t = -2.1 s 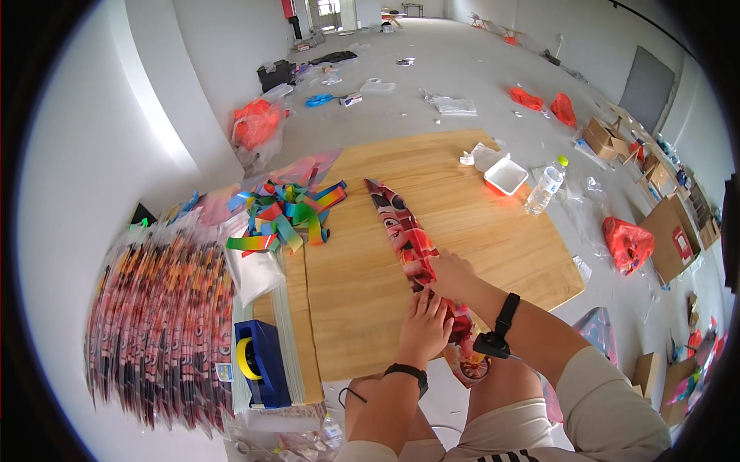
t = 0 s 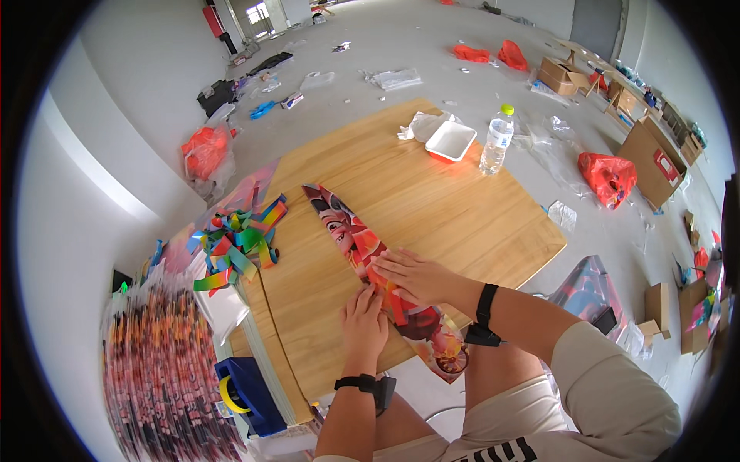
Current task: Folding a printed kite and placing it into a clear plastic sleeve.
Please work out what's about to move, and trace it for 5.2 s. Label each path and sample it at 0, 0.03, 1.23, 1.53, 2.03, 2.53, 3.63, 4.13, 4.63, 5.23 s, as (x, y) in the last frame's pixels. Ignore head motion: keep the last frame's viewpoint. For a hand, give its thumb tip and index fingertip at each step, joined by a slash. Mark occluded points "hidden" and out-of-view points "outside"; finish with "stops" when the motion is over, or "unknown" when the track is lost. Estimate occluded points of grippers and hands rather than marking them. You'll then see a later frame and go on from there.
red printed cartoon kite: (375, 263) (374, 263) (380, 267) (379, 266) (378, 264) (377, 264) (371, 246) (371, 244) (370, 242) (367, 238)
left hand: (378, 312)/(381, 291) (378, 313)/(381, 291) (418, 376)/(420, 378) (417, 381)/(418, 380) (418, 385)/(417, 381) (405, 350)/(404, 319) (395, 318)/(388, 318) (386, 308)/(375, 302) (398, 313)/(378, 293) (419, 300)/(388, 275)
right hand: (399, 293)/(378, 266) (398, 292)/(377, 266) (391, 295)/(379, 267) (391, 294)/(380, 265) (390, 298)/(379, 268) (392, 296)/(380, 267) (406, 283)/(383, 264) (397, 276)/(393, 251) (402, 268)/(396, 251) (399, 267)/(397, 251)

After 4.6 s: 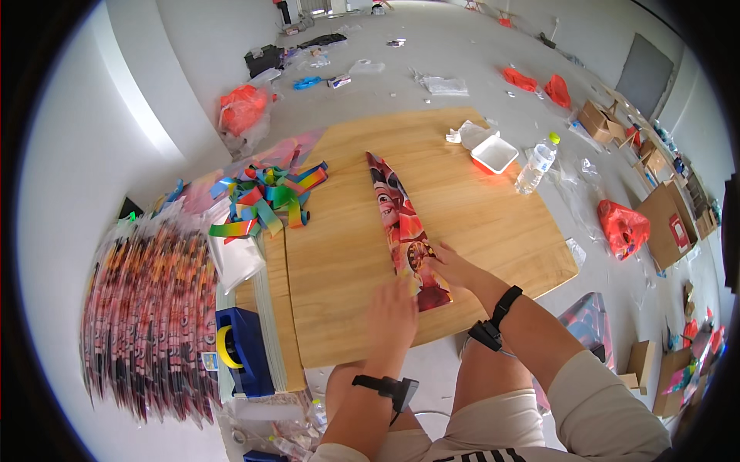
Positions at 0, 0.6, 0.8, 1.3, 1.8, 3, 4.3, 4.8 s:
red printed cartoon kite: (402, 226) (400, 222) (402, 220) (402, 226) (400, 223) (391, 223) (486, 340) (473, 347)
left hand: (415, 300)/(402, 276) (437, 292)/(414, 261) (441, 292)/(419, 260) (429, 291)/(416, 262) (422, 287)/(414, 262) (391, 257)/(374, 250) (454, 424)/(451, 412) (452, 444)/(451, 437)
right hand: (425, 260)/(422, 242) (425, 256)/(423, 242) (429, 255)/(422, 236) (428, 339)/(429, 295) (422, 343)/(422, 305) (418, 352)/(405, 309) (493, 430)/(476, 418) (480, 432)/(476, 421)

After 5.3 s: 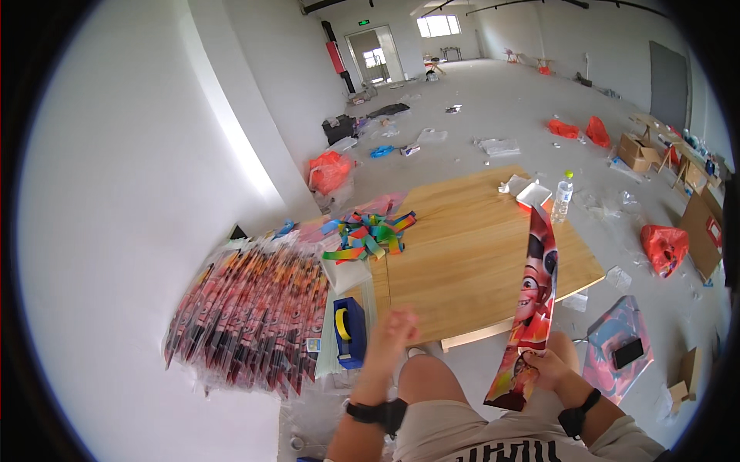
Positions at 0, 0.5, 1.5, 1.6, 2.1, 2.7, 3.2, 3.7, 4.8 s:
red printed cartoon kite: (535, 303) (538, 314) (535, 315) (535, 314) (532, 313) (546, 318) (560, 315) (556, 312) (583, 266)
clear plastic sleeve: hidden hidden (336, 256) (335, 254) (324, 240) (418, 286) (431, 367) (418, 365) (506, 347)
left hand: (409, 317)/(411, 310) (358, 286)/(356, 285) (336, 283)/(331, 278) (332, 277)/(329, 274) (307, 247)/(303, 245) (423, 359)/(423, 353) (445, 402)/(441, 395) (409, 377)/(390, 363) (492, 374)/(506, 328)
right hand: (525, 356)/(520, 356) (526, 357)/(519, 356) (526, 356)/(517, 354) (526, 357)/(517, 355) (522, 355)/(515, 354) (539, 360)/(521, 358) (550, 355)/(537, 350) (546, 355)/(534, 350) (571, 330)/(548, 314)

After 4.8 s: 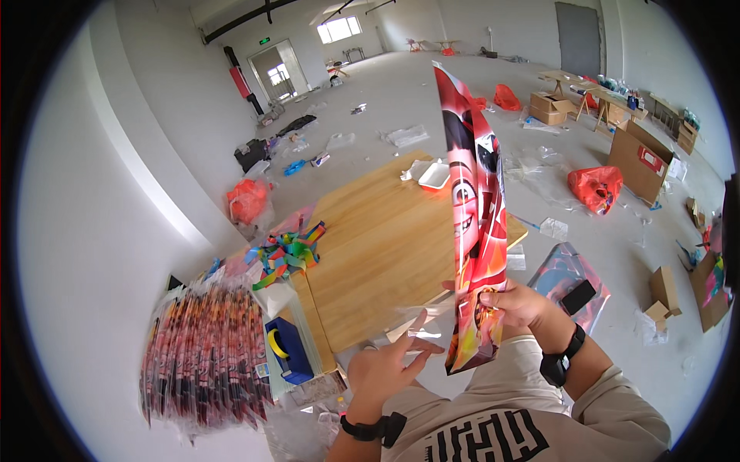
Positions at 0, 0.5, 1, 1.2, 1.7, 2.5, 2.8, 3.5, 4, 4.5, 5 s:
red printed cartoon kite: (479, 231) (482, 262) (465, 264) (459, 273) (473, 246) (525, 225) (537, 225) (562, 247) (555, 251) (537, 267) (501, 283)
clear plastic sleeve: (421, 328) (437, 358) (438, 359) (451, 369) (446, 364) (450, 319) (429, 271) (370, 273) (323, 198) (394, 253) (393, 274)
left hand: (420, 356)/(417, 310) (416, 374)/(431, 341) (419, 385)/(423, 378) (424, 380)/(415, 381) (436, 348)/(438, 324) (428, 282)/(437, 271) (398, 247)/(404, 229) (350, 247)/(348, 244) (318, 196)/(316, 195) (392, 310)/(401, 309) (414, 314)/(422, 316)
right hand: (482, 297)/(457, 286) (502, 328)/(473, 319) (489, 333)/(459, 323) (491, 339)/(471, 338) (505, 331)/(481, 337) (505, 314)/(486, 297) (506, 318)/(491, 300) (538, 316)/(526, 306) (536, 317)/(521, 310) (533, 324)/(516, 320) (500, 318)/(486, 314)

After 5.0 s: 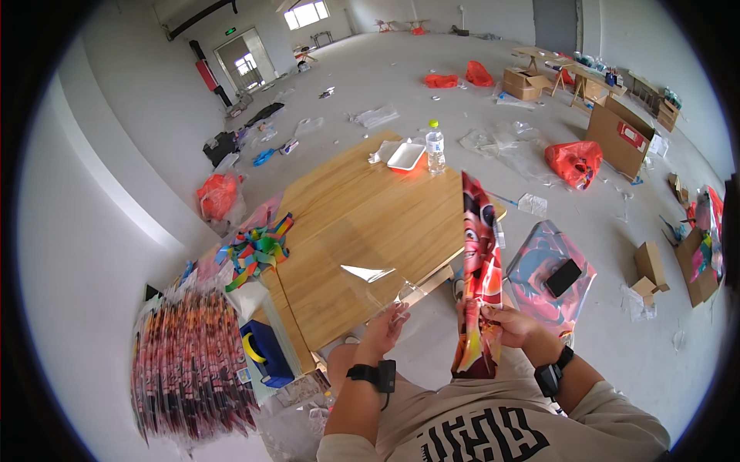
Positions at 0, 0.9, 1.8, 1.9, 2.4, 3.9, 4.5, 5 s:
red printed cartoon kite: (483, 270) (436, 281) (486, 250) (507, 264) (537, 310) (556, 279) (547, 276) (529, 327)
left hand: (392, 305)/(401, 306) (380, 308)/(392, 307) (404, 325)/(411, 325) (408, 323)/(417, 325) (406, 318)/(409, 320) (375, 305)/(376, 316) (394, 314)/(393, 315) (395, 311)/(399, 310)
right hand: (484, 308)/(469, 303) (445, 327)/(435, 329) (497, 298)/(482, 294) (526, 316)/(512, 314) (568, 360)/(556, 358) (567, 341)/(552, 333) (565, 335)/(547, 331) (567, 365)/(555, 368)

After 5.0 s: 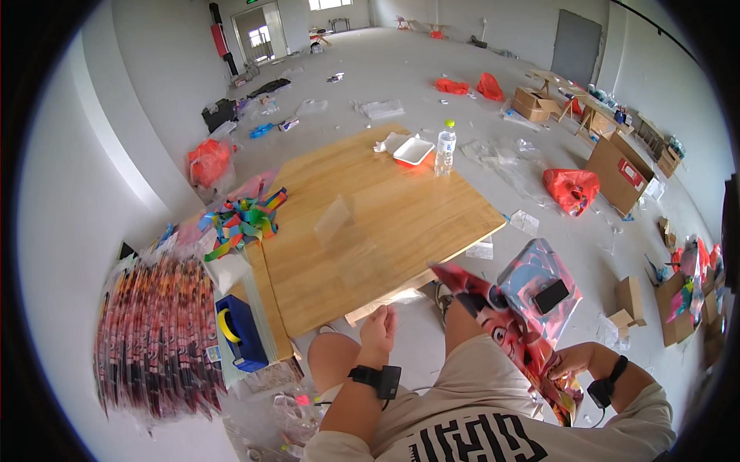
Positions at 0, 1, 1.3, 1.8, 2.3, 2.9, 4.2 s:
red printed cartoon kite: (516, 340) (507, 352) (493, 348) (482, 348) (444, 323) (417, 308) (439, 280)
clear plastic sleeve: (354, 245) (362, 244) (361, 249) (362, 258) (378, 279) (367, 273) (428, 255)
left hand: (381, 306)/(385, 306) (396, 302)/(402, 303) (407, 309)/(417, 306) (411, 312)/(422, 293) (418, 327)/(429, 304) (421, 334)/(434, 314) (438, 329)/(437, 316)
right hand: (549, 381)/(537, 383) (544, 387)/(539, 390) (537, 383)/(534, 386) (527, 379)/(528, 385) (490, 360)/(486, 365) (454, 344)/(454, 343) (449, 317)/(447, 325)

